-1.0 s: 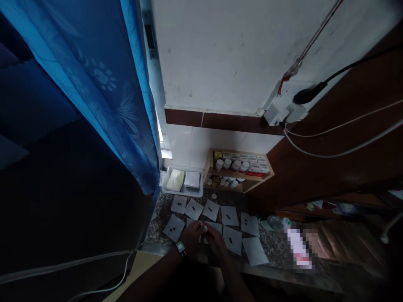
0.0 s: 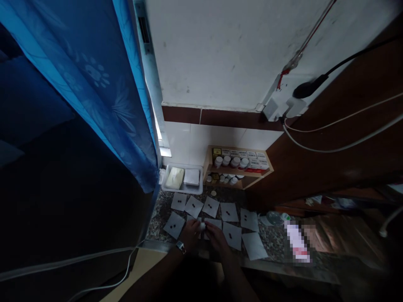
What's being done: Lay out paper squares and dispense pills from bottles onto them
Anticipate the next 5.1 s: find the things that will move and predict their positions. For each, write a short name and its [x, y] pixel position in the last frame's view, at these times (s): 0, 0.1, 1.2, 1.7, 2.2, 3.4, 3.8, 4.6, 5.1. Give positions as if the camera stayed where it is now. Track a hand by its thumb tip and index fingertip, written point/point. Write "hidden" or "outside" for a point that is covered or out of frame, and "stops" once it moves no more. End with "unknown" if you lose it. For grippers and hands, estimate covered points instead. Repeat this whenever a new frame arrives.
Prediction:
white pill bottle with red label: [201, 226] [201, 226] [206, 224] [204, 228] [201, 225] [195, 215] [198, 221] [200, 216] [200, 222]
white bottle cap: [213, 193] [213, 193] [213, 193] [213, 193] [213, 193] [215, 195] [207, 216] [203, 214] [204, 220]
left hand: [198, 231]/[202, 224] [198, 232]/[202, 224] [206, 231]/[205, 222] [207, 234]/[206, 226] [202, 231]/[200, 222] [196, 219]/[195, 213] [200, 225]/[199, 219] [205, 221]/[202, 217] [204, 230]/[203, 221]

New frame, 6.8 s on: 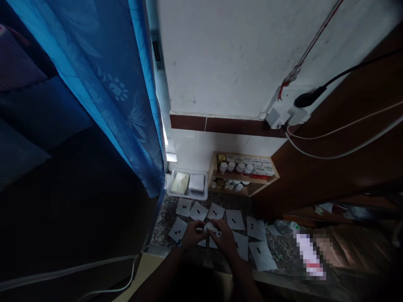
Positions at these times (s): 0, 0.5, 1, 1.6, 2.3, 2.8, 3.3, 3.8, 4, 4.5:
white pill bottle with red label: [207, 228] [207, 230] [210, 225] [209, 223] [211, 214] [221, 198] [211, 195] stops
white bottle cap: [210, 226] [211, 229] [213, 223] [213, 221] [215, 211] [223, 198] [211, 193] stops
left hand: [210, 235]/[208, 228] [211, 237]/[209, 229] [212, 233]/[211, 225] [211, 228]/[208, 220] [208, 222]/[207, 212] [201, 218]/[199, 216] [195, 222]/[193, 223] [197, 224]/[196, 224] [195, 225]/[194, 225] [188, 226]/[187, 227]
right hand: [210, 230]/[209, 220] [209, 232]/[207, 217] [213, 225]/[211, 221] [212, 221]/[212, 220] [216, 213]/[214, 205] [220, 200]/[221, 197] [211, 197]/[210, 192] [237, 198]/[237, 193] [242, 189]/[243, 186] [237, 177]/[238, 176]

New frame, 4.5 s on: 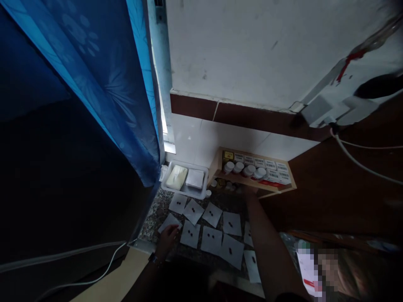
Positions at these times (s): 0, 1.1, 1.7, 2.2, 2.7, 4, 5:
left hand: [178, 228]/[178, 227] [202, 243]/[198, 236] [198, 236]/[197, 224] [194, 237]/[192, 226] [197, 237]/[195, 225] [188, 232]/[192, 222] [183, 230]/[190, 221]
right hand: [241, 178]/[242, 177] [198, 225]/[203, 234] [197, 230]/[198, 224] stops

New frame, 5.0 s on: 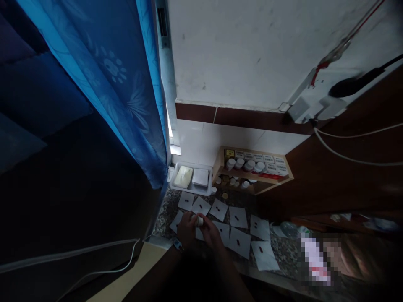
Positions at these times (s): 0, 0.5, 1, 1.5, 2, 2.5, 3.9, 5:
white pill bottle with green label: [199, 221] [198, 218] [199, 221] [199, 221] [198, 218] [198, 218] [196, 210] [195, 208]
left hand: [194, 223]/[199, 216] [192, 223]/[197, 213] [195, 226]/[199, 216] [195, 227]/[197, 216] [192, 220]/[198, 214] [192, 220]/[198, 214] [199, 215]/[197, 205] [199, 214]/[195, 204]
right hand: [204, 218]/[202, 215] [205, 218]/[202, 213] [202, 219]/[201, 214] [202, 220]/[202, 213] [201, 217]/[201, 211] [201, 217]/[201, 212] [200, 204]/[200, 198] [200, 201]/[203, 191]

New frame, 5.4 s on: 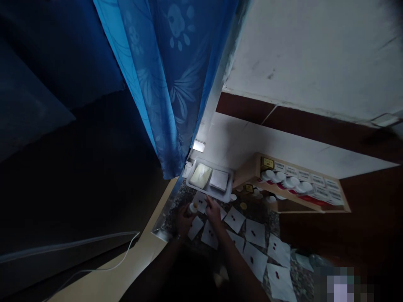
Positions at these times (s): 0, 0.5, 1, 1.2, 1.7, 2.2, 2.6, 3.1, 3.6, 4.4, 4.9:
white pill bottle with green label: [192, 208] [185, 205] [204, 218] [213, 223] [216, 227] [213, 222] [205, 217] [199, 214] [199, 212] [206, 217] [223, 227]
left hand: [195, 214]/[191, 204] [188, 209]/[184, 200] [201, 222]/[203, 212] [206, 226]/[213, 217] [210, 226]/[218, 220] [208, 226]/[213, 216] [206, 223]/[205, 212] [201, 219]/[199, 209] [200, 217]/[199, 208] [205, 222]/[204, 212] [217, 230]/[223, 222]
right hand: [207, 206]/[206, 194] [199, 205]/[195, 193] [215, 213]/[208, 212] [220, 216]/[213, 215] [223, 219]/[218, 216] [220, 221]/[218, 215] [220, 217]/[220, 212] [213, 214]/[208, 202] [214, 213]/[209, 202] [218, 219]/[215, 217] unknown

